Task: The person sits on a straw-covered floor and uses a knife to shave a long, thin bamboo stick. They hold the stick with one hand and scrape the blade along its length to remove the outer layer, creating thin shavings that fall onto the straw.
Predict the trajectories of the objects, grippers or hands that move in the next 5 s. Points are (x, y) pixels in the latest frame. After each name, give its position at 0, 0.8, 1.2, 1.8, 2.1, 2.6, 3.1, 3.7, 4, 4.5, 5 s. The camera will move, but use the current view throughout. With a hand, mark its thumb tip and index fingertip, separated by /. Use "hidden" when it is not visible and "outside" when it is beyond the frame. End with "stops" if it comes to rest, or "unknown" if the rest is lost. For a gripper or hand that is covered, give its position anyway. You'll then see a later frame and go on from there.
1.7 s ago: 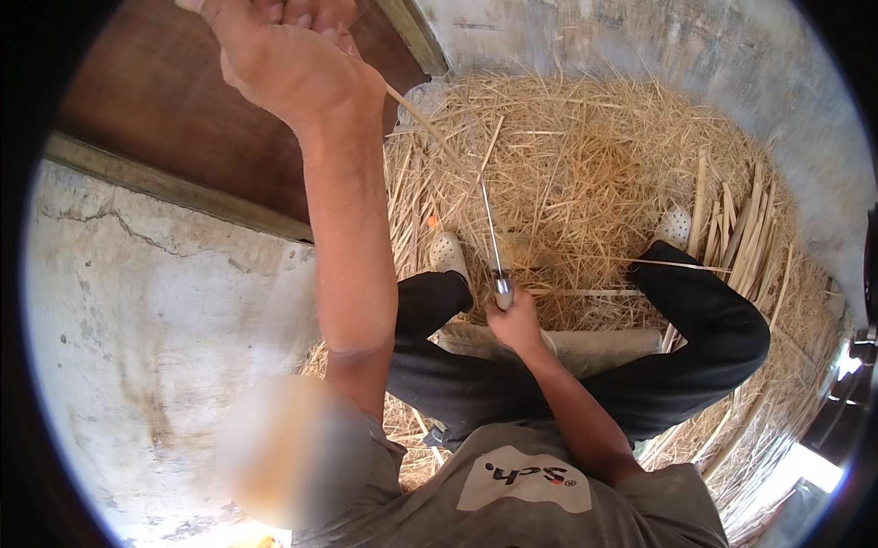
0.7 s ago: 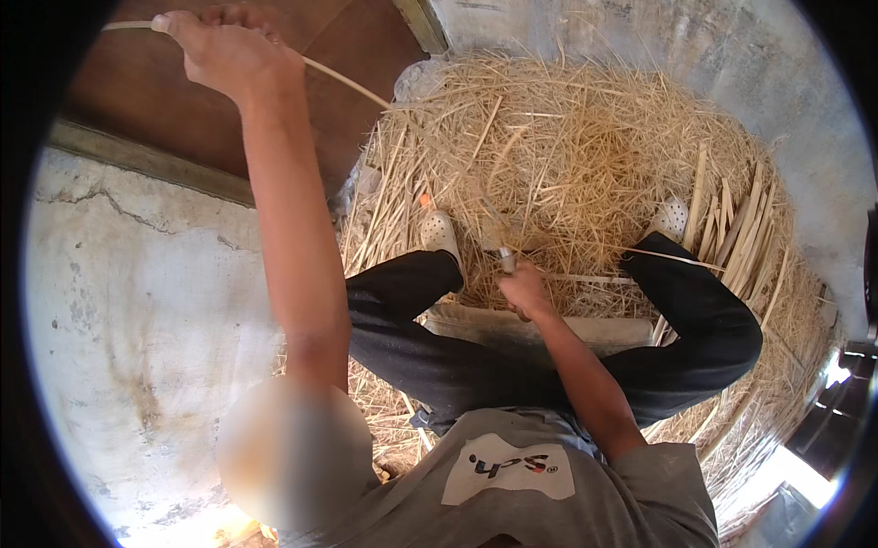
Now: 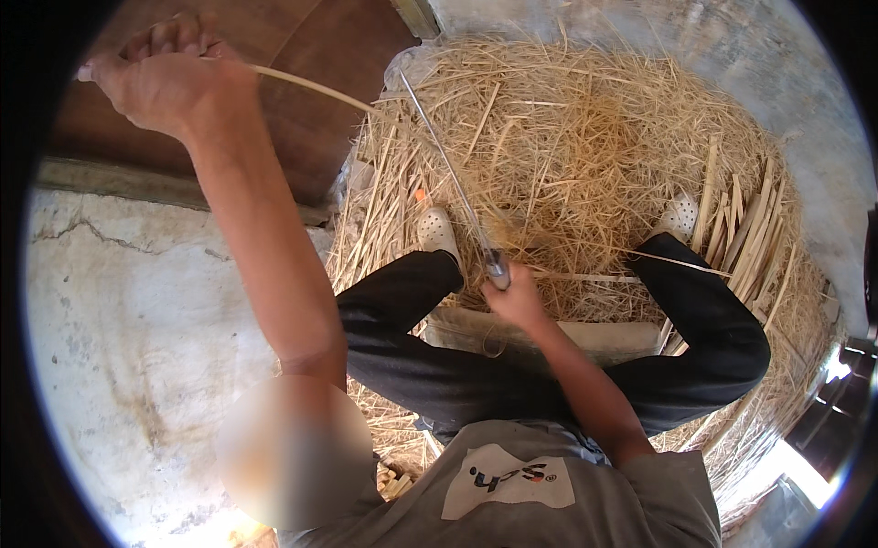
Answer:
long thin bamboo strip: (313, 85) (302, 97) (310, 95) (291, 120) (301, 106) (306, 95) (300, 97) (306, 105) (289, 117) (277, 129) (276, 173)
long knife with wooden handle: (461, 192) (483, 221) (526, 264) (528, 224) (527, 246) (536, 257) (547, 263) (545, 258) (520, 230) (521, 225) (467, 232)
right hand: (495, 281)/(496, 271) (510, 287)/(511, 273) (526, 292)/(536, 294) (538, 283)/(544, 284) (537, 290)/(542, 291) (549, 287)/(555, 285) (557, 288)/(562, 284) (560, 285)/(565, 287) (560, 281)/(565, 276) (554, 280)/(557, 278) (461, 310)/(467, 296)

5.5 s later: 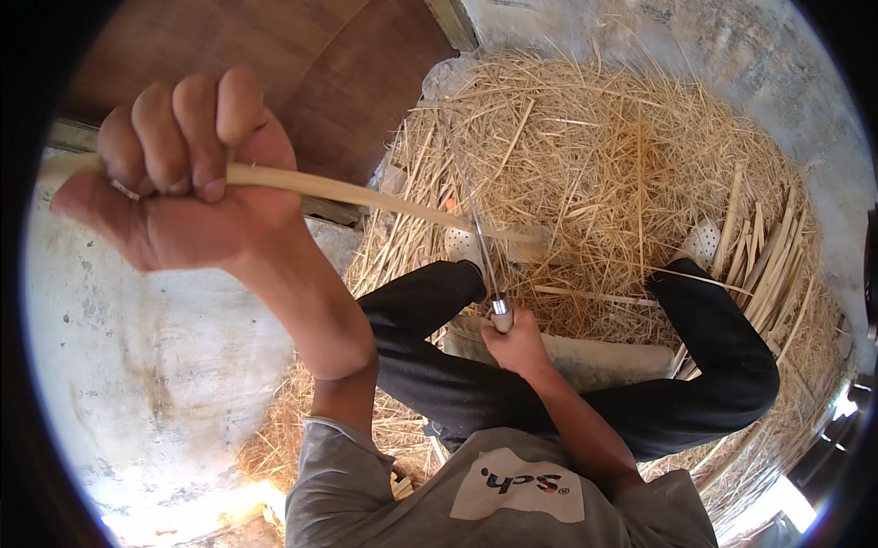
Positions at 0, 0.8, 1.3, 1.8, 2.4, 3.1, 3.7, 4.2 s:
long thin bamboo strip: (316, 186) (306, 171) (299, 179) (318, 170) (382, 117) (377, 129) (344, 120) (331, 126)
long knife with wooden handle: (483, 247) (452, 223) (436, 237) (445, 197) (519, 214) (501, 238) (540, 261) (543, 256)
left hand: (61, 204)/(140, 218) (69, 181)/(149, 177) (71, 187)/(151, 182) unknown
right hand: (480, 329)/(484, 321) (472, 323)/(478, 303) (458, 338)/(461, 318) (473, 317)/(477, 295) (508, 313)/(512, 300) (496, 299)/(498, 285) (531, 290)/(534, 290) (558, 303)/(564, 303)

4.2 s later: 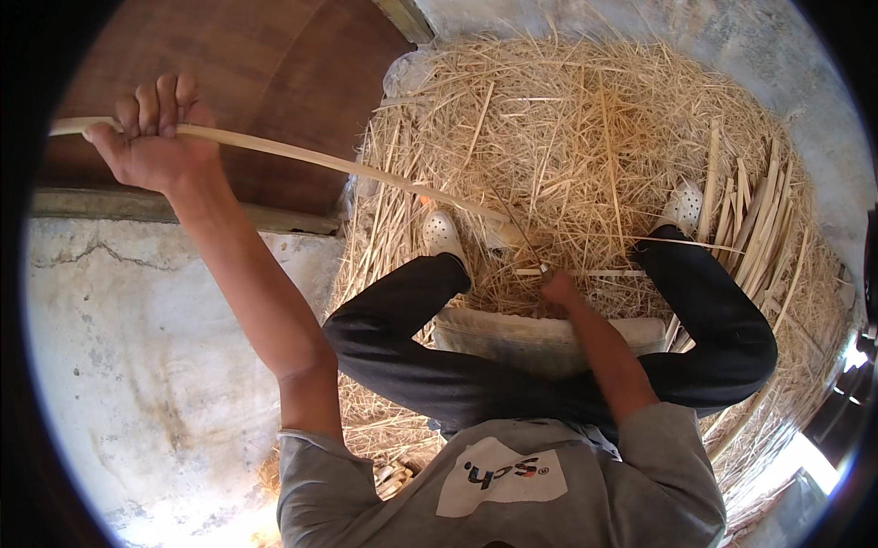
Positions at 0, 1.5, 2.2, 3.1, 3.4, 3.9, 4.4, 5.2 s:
long thin bamboo strip: (281, 149) (263, 200) (273, 176) (269, 164) (269, 166) (264, 181) (265, 180) (256, 196)
long knife with wooden handle: (525, 240) (328, 205) (464, 208) (506, 235) (462, 221) (502, 241) (501, 241) (530, 243)
left hand: (91, 136)/(138, 135) (58, 253)/(120, 239) (60, 217)/(122, 206) (64, 198)/(125, 180) (72, 196)/(127, 188) (71, 214)/(127, 204) (69, 216)/(124, 206) (71, 230)/(126, 223)
right hand: (545, 286)/(551, 284) (403, 321)/(405, 296) (473, 290)/(477, 280) (525, 291)/(530, 289) (506, 291)/(509, 286) (530, 286)/(532, 280) (535, 286)/(535, 282) (543, 292)/(548, 287)

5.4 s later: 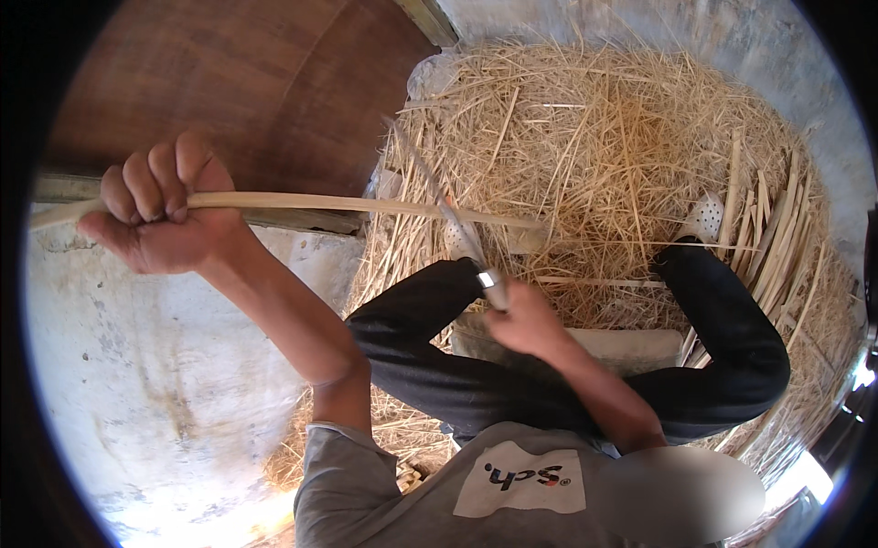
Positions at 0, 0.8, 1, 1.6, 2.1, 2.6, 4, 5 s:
long thin bamboo strip: (288, 200) (286, 232) (284, 231) (290, 210) (300, 205) (299, 188) stops
long knife with wooden handle: (453, 219) (431, 239) (401, 223) (405, 199) (431, 189) (473, 197) (503, 233) (577, 255)
left hand: (80, 224)/(141, 220) (82, 256)/(145, 267) (82, 270)/(143, 269) (62, 229)/(134, 245) unknown
right hand: (491, 314)/(495, 296) (460, 325)/(464, 312) (443, 332)/(446, 313) (464, 314)/(471, 300) (486, 313)/(489, 296) (510, 303)/(512, 289) (554, 301)/(560, 297) (603, 302)/(610, 299)

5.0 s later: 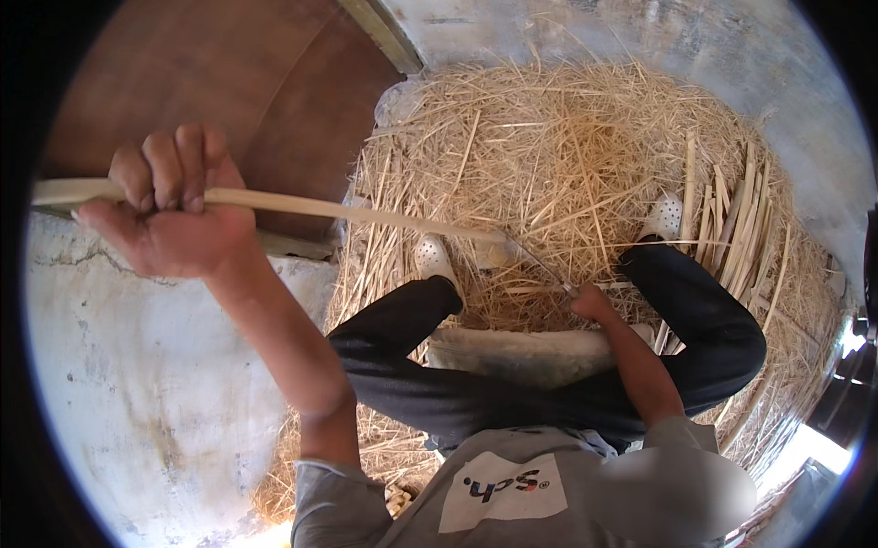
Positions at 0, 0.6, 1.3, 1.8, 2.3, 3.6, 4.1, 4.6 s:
long thin bamboo strip: (288, 204) (265, 254) (256, 254) (255, 228) (262, 205) (292, 166) (300, 137) (308, 133)
long knife with wooden handle: (542, 264) (359, 241) (478, 271) (408, 238) (382, 215) (491, 249) (521, 271) (495, 245)
left hand: (81, 213)/(149, 215) (80, 314)/(151, 281) (85, 284)/(157, 281) (83, 239)/(145, 239) (87, 227)/(155, 207) (111, 123)/(167, 116) (148, 75)/(185, 70) (151, 78)/(184, 80)
right hand: (571, 306)/(578, 303) (433, 368)/(436, 352) (487, 321)/(489, 316) (453, 325)/(457, 314) (432, 346)/(432, 330) (504, 295)/(507, 289) (534, 299)/(540, 299) (525, 297)/(531, 297)

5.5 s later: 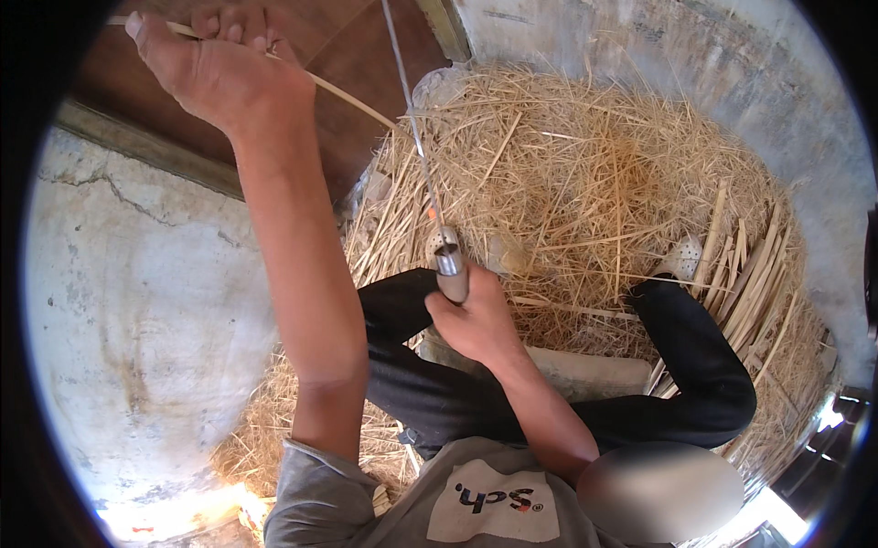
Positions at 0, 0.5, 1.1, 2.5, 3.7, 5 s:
long thin bamboo strip: (346, 97) (345, 103) (339, 105) (340, 118) (355, 219) (321, 145)
long knife with wooden handle: (424, 164) (479, 228) (508, 259) (453, 183) (375, 217) (447, 153)
left hand: (154, 28)/(209, 15) (136, 48)/(204, 42) (137, 56)/(202, 55) (118, 98)/(187, 89) (230, 215)/(296, 226) (311, 161)/(392, 190)
right hand: (439, 296)/(444, 280) (468, 303)/(472, 299) (504, 304)/(508, 306) (469, 279)/(472, 272) (419, 324)/(424, 314) (471, 306)/(472, 297)

